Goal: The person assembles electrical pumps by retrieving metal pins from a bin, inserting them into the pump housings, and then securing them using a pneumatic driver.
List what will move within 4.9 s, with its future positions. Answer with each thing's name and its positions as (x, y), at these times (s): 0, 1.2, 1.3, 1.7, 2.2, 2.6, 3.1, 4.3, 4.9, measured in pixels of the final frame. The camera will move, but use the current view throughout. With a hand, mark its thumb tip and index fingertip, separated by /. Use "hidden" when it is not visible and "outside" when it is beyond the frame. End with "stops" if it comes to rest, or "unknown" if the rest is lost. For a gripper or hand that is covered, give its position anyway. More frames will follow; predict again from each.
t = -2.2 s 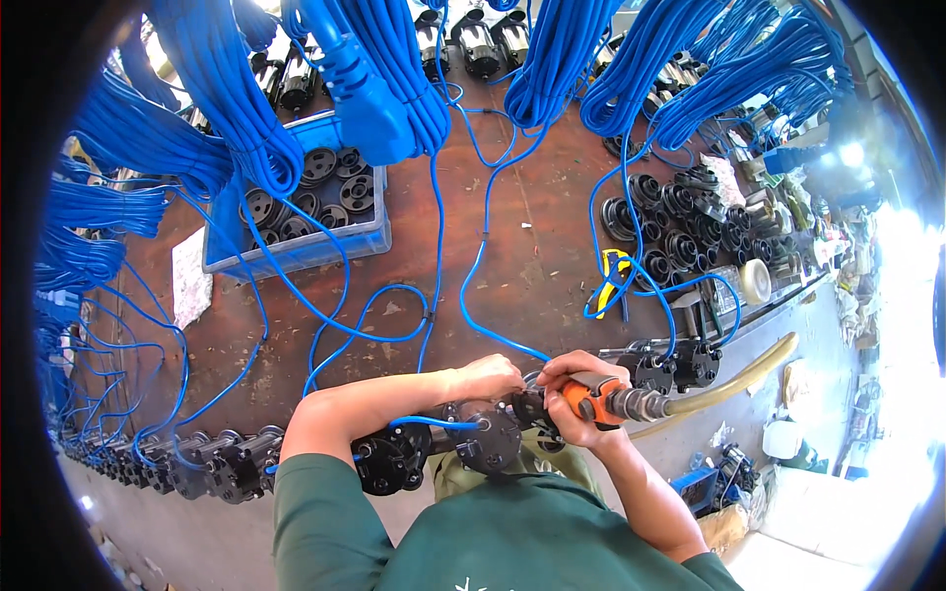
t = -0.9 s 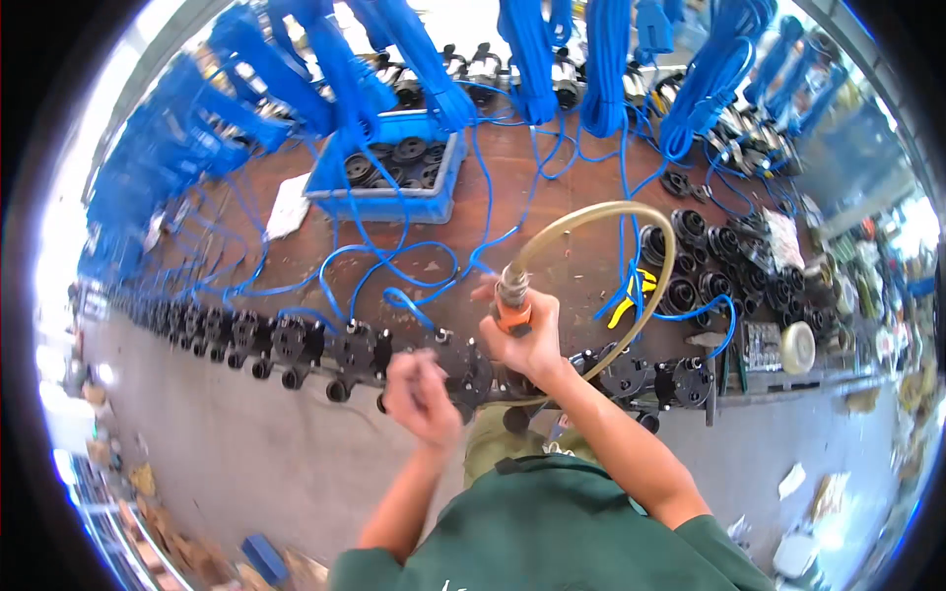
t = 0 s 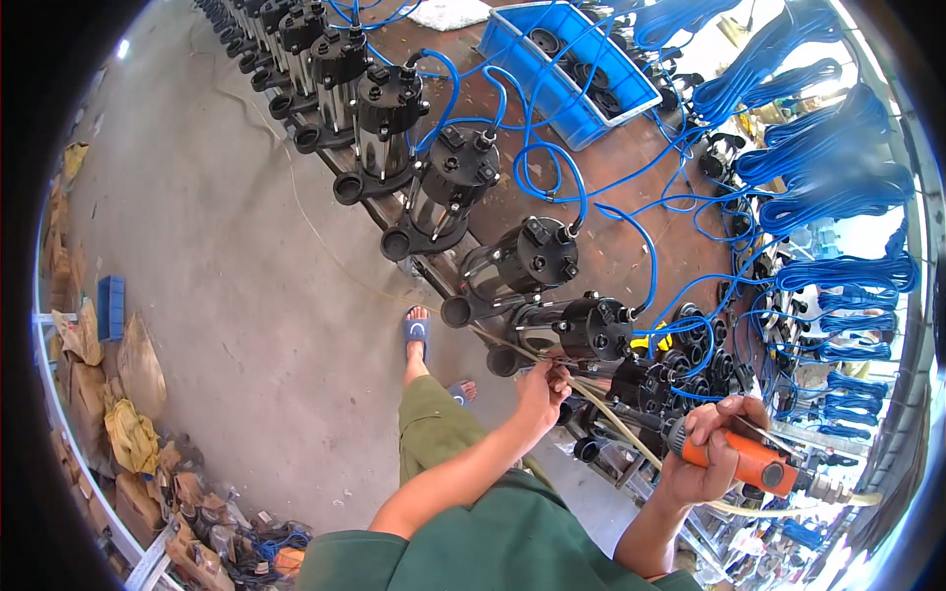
orange pneumatic driver with air hose: (743, 460) (683, 385) (681, 380) (674, 379) (657, 342) (700, 302) (739, 360) (699, 319) (695, 399)
left hand: (547, 361)/(556, 356) (517, 376)/(517, 385) (491, 385)/(473, 386) (552, 365)/(525, 295) (549, 363)/(538, 305) (554, 373)/(555, 301) (542, 358)/(538, 300) (552, 386)/(550, 365) (548, 376)/(548, 368)
right hand: (723, 438)/(749, 395) (646, 364)/(665, 341) (641, 358)/(660, 332) (633, 357)/(645, 337) (603, 320)/(614, 298) (656, 282)/(673, 258) (703, 314)/(728, 283) (682, 317)/(695, 292) (670, 394)/(684, 364)

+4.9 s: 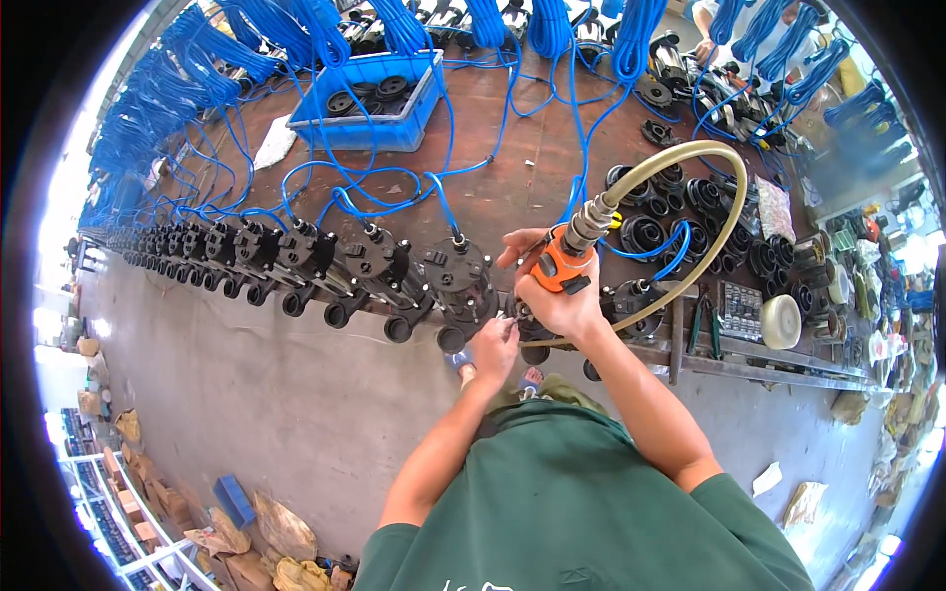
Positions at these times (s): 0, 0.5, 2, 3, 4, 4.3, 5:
orange pneumatic driver with air hose: (563, 262) (555, 260) (705, 334) (613, 251) (643, 245) (780, 404) (670, 310)
small metal pin: (504, 321) (515, 330) hidden hidden hidden (540, 326) (573, 330)
left hand: (515, 328)/(512, 321) (521, 331)/(518, 326) (533, 289)/(551, 297) (510, 298)/(518, 297) (505, 213)/(500, 208) (544, 357)/(550, 355) (567, 328)/(573, 324)
right hand: (524, 278)/(510, 243) (520, 280)/(510, 258) (665, 307)/(690, 306) (582, 230)/(601, 208) (578, 236)/(599, 194) (768, 421)/(833, 368) (637, 317)/(638, 266)

